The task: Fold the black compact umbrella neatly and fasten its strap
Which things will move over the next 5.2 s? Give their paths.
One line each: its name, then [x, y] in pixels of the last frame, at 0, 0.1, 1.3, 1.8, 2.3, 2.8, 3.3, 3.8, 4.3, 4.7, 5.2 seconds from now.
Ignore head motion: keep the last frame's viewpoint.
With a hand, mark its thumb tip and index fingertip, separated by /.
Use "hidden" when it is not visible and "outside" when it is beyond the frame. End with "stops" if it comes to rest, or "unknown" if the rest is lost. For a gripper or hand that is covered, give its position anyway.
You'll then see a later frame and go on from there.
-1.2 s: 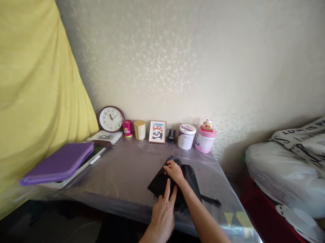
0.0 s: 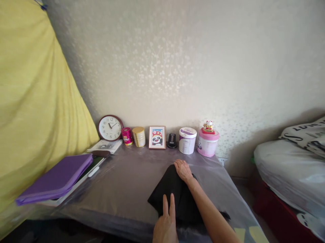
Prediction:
black compact umbrella: [176, 193] [176, 193] [189, 196] [177, 198] [176, 196] [177, 196] [178, 196] [174, 195] [170, 195] [170, 194] [172, 194]
left hand: [166, 236]/[172, 196] [166, 235]/[172, 196] [166, 225]/[162, 191] [159, 215]/[156, 195] [163, 220]/[158, 191] [162, 222]/[158, 194] [163, 223]/[159, 196] [163, 223]/[159, 197] [163, 217]/[162, 206] [164, 220]/[167, 196] [162, 221]/[166, 193]

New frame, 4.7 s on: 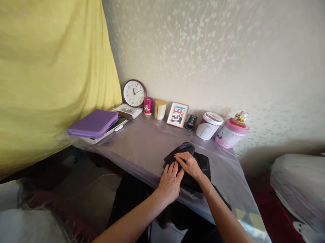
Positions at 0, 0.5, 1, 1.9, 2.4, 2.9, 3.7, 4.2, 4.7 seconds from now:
black compact umbrella: [186, 166] [186, 167] [187, 168] [187, 172] [190, 172] [190, 170] [189, 168] stops
left hand: [177, 183]/[184, 166] [175, 183]/[182, 164] [174, 184]/[181, 165] [178, 176]/[180, 164] [177, 176]/[180, 164] [181, 184]/[179, 163] [176, 183]/[174, 164] [176, 184]/[172, 168] [178, 189]/[186, 171]
right hand: [178, 157]/[175, 156] [186, 143]/[182, 143] [184, 150]/[181, 149] [138, 231]/[127, 219] outside [209, 173]/[205, 175] [199, 149]/[197, 151] [181, 147]/[183, 148] [180, 155]/[177, 154]

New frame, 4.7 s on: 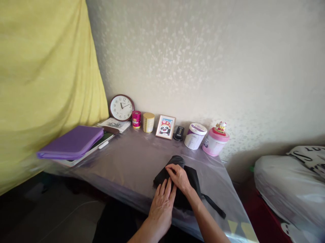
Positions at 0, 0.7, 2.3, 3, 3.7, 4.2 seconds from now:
left hand: [169, 208]/[176, 185] [161, 210]/[172, 182] [164, 210]/[168, 183] [168, 203]/[170, 189] [160, 202]/[169, 180] [160, 203]/[166, 180]
right hand: [169, 168]/[166, 168] [174, 157]/[171, 159] [175, 161]/[175, 160] [167, 163]/[164, 164] [170, 166]/[166, 165] [175, 154]/[172, 155]

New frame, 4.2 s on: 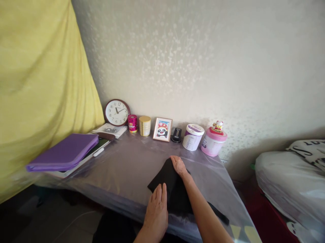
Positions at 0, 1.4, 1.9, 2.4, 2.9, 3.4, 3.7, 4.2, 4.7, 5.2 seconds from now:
black compact umbrella: [171, 185] [191, 193] [177, 185] [177, 186] [178, 189] [175, 188] stops
left hand: [158, 211]/[164, 186] [168, 203]/[161, 173] [162, 201]/[156, 179] [161, 209]/[160, 183] [161, 211]/[158, 189] [161, 212]/[160, 190] [160, 210]/[159, 191] [163, 212]/[167, 189] [157, 213]/[164, 187] [158, 214]/[162, 188]

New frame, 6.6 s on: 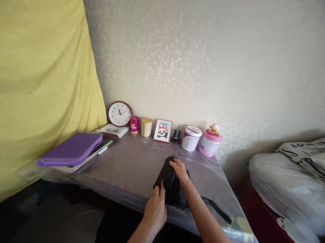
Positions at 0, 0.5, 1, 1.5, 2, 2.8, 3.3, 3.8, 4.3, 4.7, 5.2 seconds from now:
right hand: [170, 161]/[170, 161] [165, 166]/[164, 164] [162, 172]/[158, 172] [164, 168]/[160, 170] [173, 156]/[170, 158] [190, 175]/[188, 177] [183, 171]/[182, 171] [168, 163]/[169, 160] [164, 165]/[163, 162] [162, 170]/[158, 169] [163, 174]/[159, 174]

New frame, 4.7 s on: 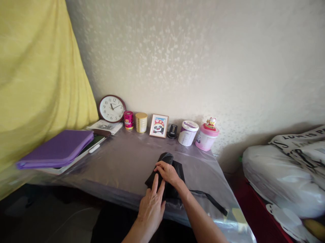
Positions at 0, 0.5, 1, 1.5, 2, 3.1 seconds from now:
left hand: [160, 200]/[164, 180] [154, 200]/[161, 180] [154, 200]/[159, 177] stops
right hand: [159, 167]/[155, 166] [159, 171]/[156, 172] [164, 152]/[162, 153] [184, 165]/[181, 168] [176, 166]/[175, 166] [159, 166]/[157, 162]

